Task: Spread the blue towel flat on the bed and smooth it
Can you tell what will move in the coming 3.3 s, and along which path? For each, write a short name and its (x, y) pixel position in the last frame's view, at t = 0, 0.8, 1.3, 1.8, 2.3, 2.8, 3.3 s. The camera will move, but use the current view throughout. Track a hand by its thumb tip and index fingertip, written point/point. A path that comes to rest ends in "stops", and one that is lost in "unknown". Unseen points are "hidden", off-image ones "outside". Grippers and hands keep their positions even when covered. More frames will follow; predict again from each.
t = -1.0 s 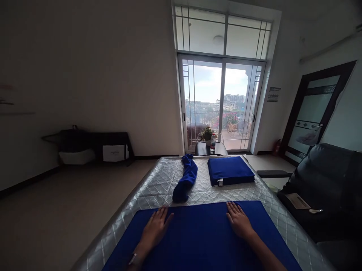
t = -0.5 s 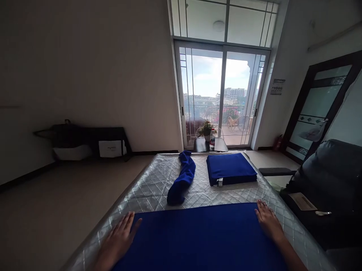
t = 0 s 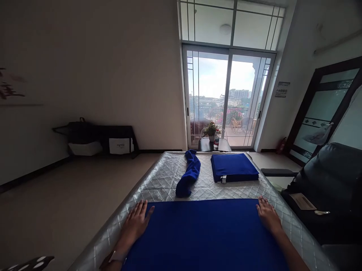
left hand: (149, 211)/(147, 202) (208, 214)/(208, 203) (158, 213)/(157, 203) unknown
right hand: (260, 208)/(259, 199) (206, 218)/(203, 203) (256, 209)/(255, 200) (259, 208)/(258, 199) (206, 217)/(201, 203) (238, 212)/(236, 202) (259, 210)/(258, 201)

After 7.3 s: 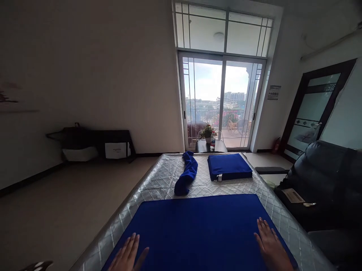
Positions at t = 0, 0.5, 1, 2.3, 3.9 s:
right hand: (254, 234)/(252, 220) (213, 236)/(213, 218) (260, 228)/(260, 215) (247, 214)/(247, 204) (249, 201)/(248, 194)

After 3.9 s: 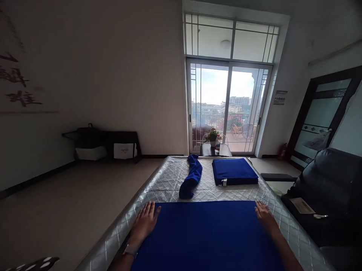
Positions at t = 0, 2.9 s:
left hand: (162, 209)/(157, 202) (154, 215)/(156, 206)

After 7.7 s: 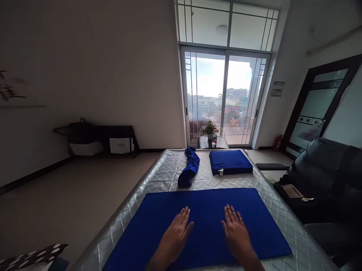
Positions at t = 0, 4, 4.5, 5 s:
large blue towel: (202, 224) hidden (201, 217) (203, 217)

